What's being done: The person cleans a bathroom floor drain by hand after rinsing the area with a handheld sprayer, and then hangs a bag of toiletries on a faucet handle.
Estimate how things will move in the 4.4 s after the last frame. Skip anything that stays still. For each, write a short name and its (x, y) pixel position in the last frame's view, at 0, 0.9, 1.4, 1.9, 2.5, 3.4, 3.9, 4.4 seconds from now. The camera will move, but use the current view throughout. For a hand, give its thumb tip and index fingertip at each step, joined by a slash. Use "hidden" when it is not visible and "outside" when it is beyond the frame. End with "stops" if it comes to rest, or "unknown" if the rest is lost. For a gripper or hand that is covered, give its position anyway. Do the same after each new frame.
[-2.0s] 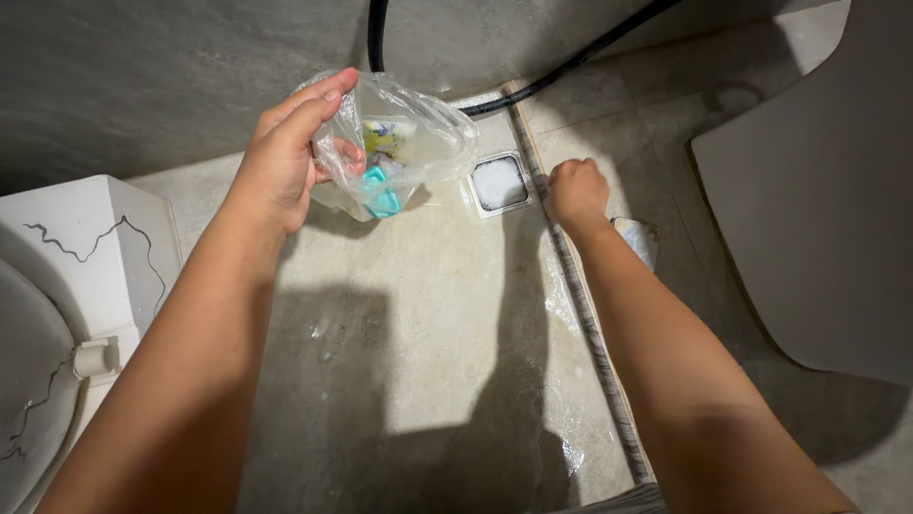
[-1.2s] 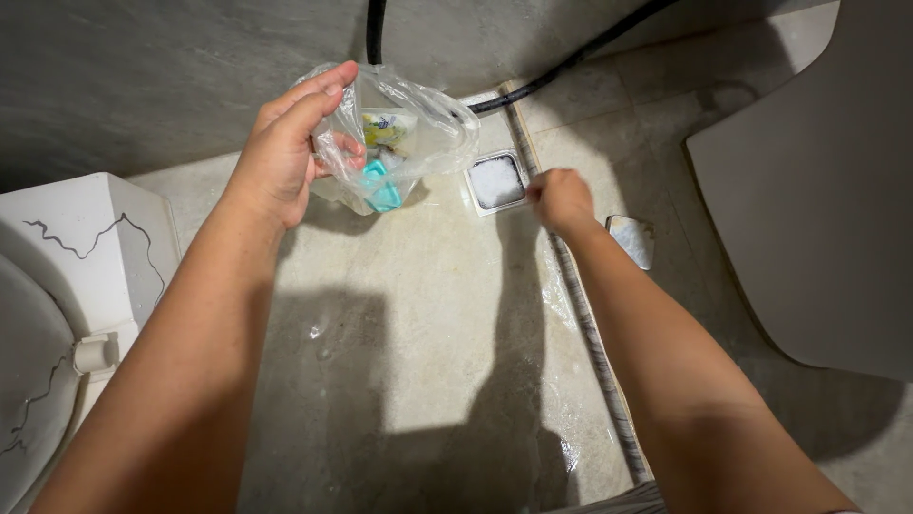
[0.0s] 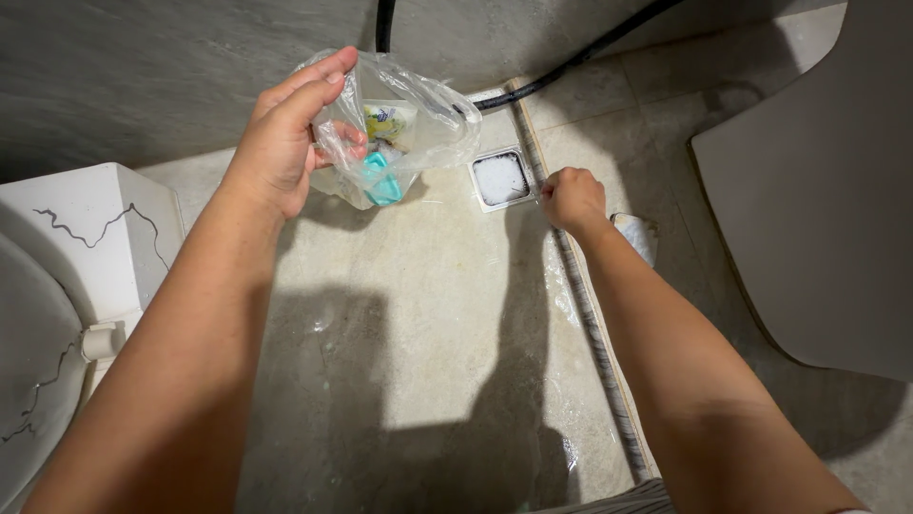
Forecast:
clear plastic bag of toiletries: (391, 126) (385, 128) (383, 125) (376, 125) (380, 121) (375, 118) (426, 105) (423, 101)
thin small stick: (529, 198) (513, 173) (519, 181) (519, 175) (530, 165) (547, 148) (529, 174) hidden
left hand: (334, 79)/(352, 54) (326, 82)/(346, 54) (321, 79)/(340, 49) (313, 77)/(333, 46) (309, 70)/(328, 41) (303, 65)/(330, 38) (376, 39)/(404, 10) (361, 38)/(387, 17)
right hand: (553, 195)/(546, 195) (538, 177)/(527, 177) (544, 184)/(538, 183) (550, 168)/(538, 169) (545, 159)/(541, 160) (572, 144)/(561, 147) (562, 177)/(553, 180) (540, 161)/(531, 159)

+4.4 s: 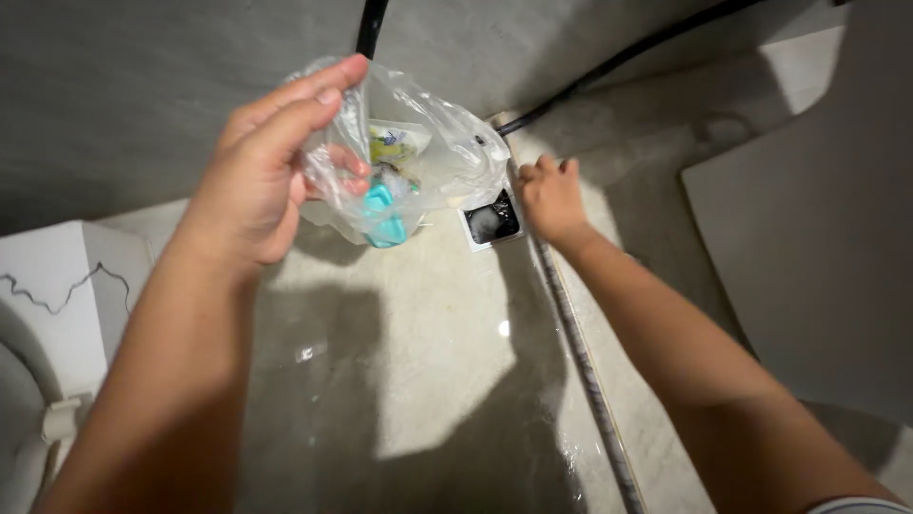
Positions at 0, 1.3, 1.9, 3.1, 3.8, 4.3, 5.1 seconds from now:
clear plastic bag of toiletries: (399, 157) (381, 162) (381, 168) stops
left hand: (328, 97)/(359, 70) (299, 104)/(334, 86) (300, 114)/(327, 119) (296, 112)/(319, 109) (296, 104)/(322, 105) (306, 111)/(331, 112) (298, 119)/(325, 117)
right hand: (525, 198)/(517, 195) (537, 206)/(527, 207) (521, 218)/(514, 219) (524, 225)/(517, 226) (513, 232)/(512, 238) (515, 228)/(513, 233) (534, 206)/(519, 208)

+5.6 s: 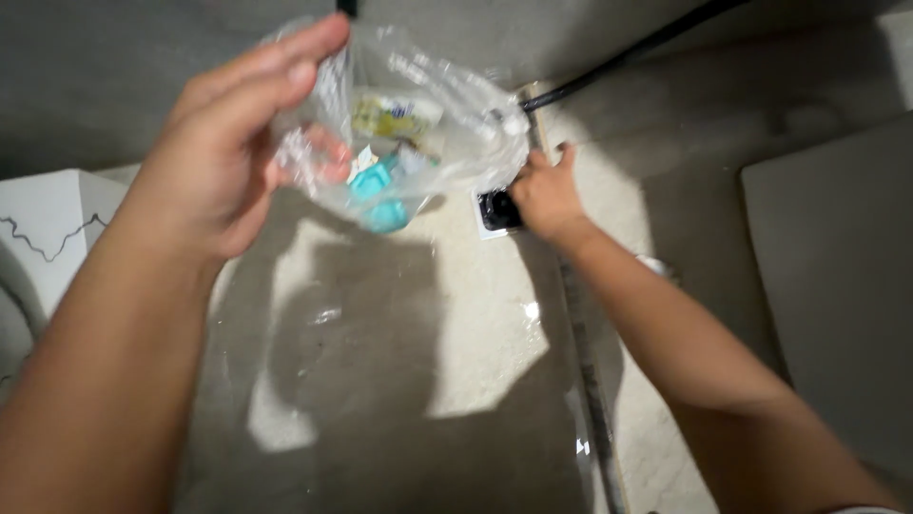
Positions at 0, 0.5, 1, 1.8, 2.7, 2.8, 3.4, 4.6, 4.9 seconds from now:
clear plastic bag of toiletries: (397, 126) (410, 143) (446, 104) (426, 90) (437, 79) (437, 80) (438, 92) (442, 87) (445, 86)
left hand: (305, 67)/(344, 30) (318, 114)/(351, 62) (388, 83)/(404, 45) (368, 70)/(387, 27) (351, 60)/(388, 5) (353, 62)/(380, 8) (356, 69)/(380, 19) (367, 63)/(387, 18) (365, 61)/(390, 14)
right hand: (525, 195)/(521, 197) (597, 165)/(587, 169) (585, 186)/(574, 182) (558, 200)/(546, 199) (557, 199)/(547, 200) (557, 198)/(548, 201) (584, 195)/(565, 192) (569, 212)/(562, 214) (563, 209)/(555, 213)

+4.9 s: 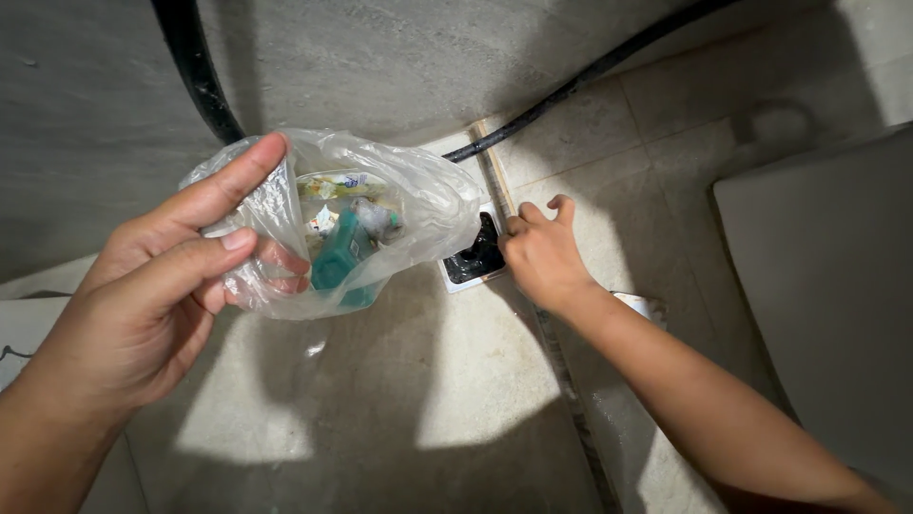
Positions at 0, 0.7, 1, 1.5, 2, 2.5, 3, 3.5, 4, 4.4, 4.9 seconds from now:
clear plastic bag of toiletries: (340, 220) (347, 223) (342, 221) (338, 219) (336, 219) (332, 220) (329, 219) (329, 219) (327, 214) (325, 216) (318, 214)
left hand: (241, 238)/(274, 159) (247, 244)/(278, 165) (243, 240)/(278, 162) (240, 236)/(276, 155) (230, 239)/(269, 157) (231, 236)/(271, 152) (230, 235)/(268, 152) (224, 235)/(258, 152) (225, 230)/(254, 149) (212, 240)/(254, 154) (207, 230)/(240, 148)
right hand: (520, 256)/(514, 259) (531, 234)/(523, 236) (523, 248)/(519, 249) (510, 252)/(506, 255) (544, 231)/(532, 230) (524, 260)/(518, 256) (511, 248)/(502, 243) (508, 245)/(503, 243) (488, 239)/(487, 244) (489, 234)/(488, 241) (488, 223)/(483, 227)

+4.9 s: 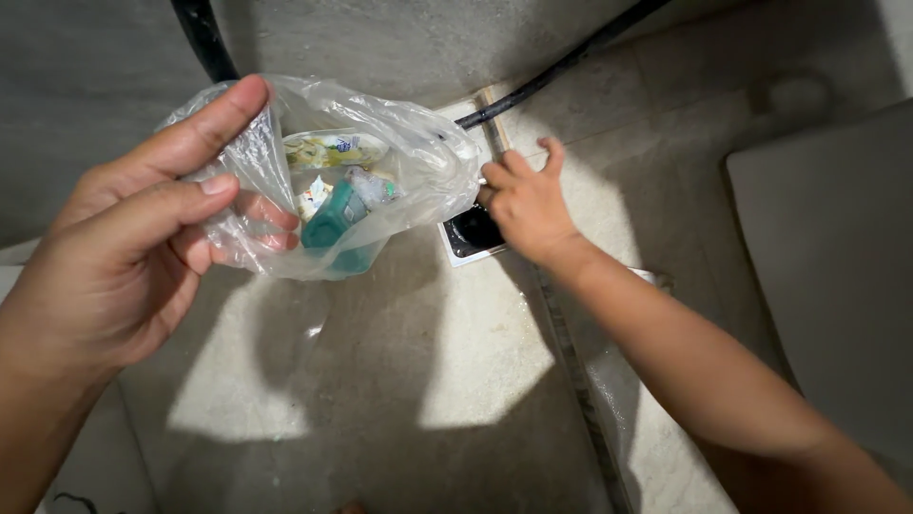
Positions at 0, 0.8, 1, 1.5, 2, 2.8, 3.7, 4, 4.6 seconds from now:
left hand: (213, 183)/(247, 101) (211, 184)/(250, 96) (200, 190)/(249, 97) (211, 191)/(250, 103) (216, 184)/(255, 98) (202, 153)/(231, 74) (223, 170)/(258, 83) (236, 172)/(274, 85) (216, 175)/(255, 86)
right hand: (498, 200)/(492, 204) (496, 234)/(493, 237) (485, 236)/(486, 238) (497, 230)/(492, 228) (493, 229)/(493, 231) (494, 212)/(493, 216) (533, 220)/(519, 216) (524, 229)/(514, 222) (522, 241)/(510, 235)

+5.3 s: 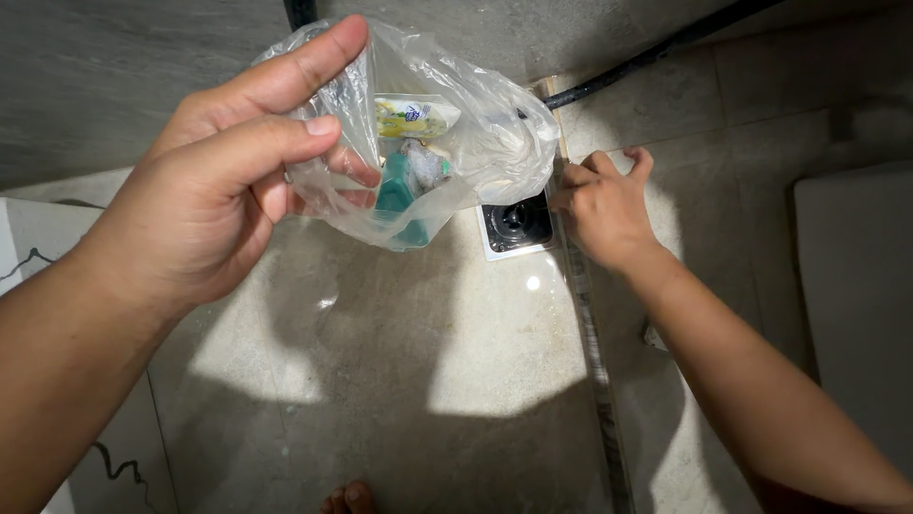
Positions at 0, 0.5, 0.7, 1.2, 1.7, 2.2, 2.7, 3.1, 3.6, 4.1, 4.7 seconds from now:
left hand: (318, 133)/(356, 41) (321, 137)/(360, 45) (318, 135)/(354, 48) (318, 133)/(358, 46) (299, 130)/(349, 38) (294, 122)/(344, 29) (285, 123)/(325, 31) (306, 120)/(344, 24) (300, 119)/(342, 28) (289, 116)/(331, 15) (291, 116)/(337, 19)
right hand: (571, 216)/(556, 214) (565, 205)/(547, 208) (565, 203)/(548, 209) (568, 206)/(551, 214) (567, 204)/(555, 210) (562, 209)/(548, 210) (576, 214)/(557, 210) (563, 202)/(552, 207) (559, 213)/(545, 213) (592, 203)/(571, 201) (586, 247)/(578, 242)

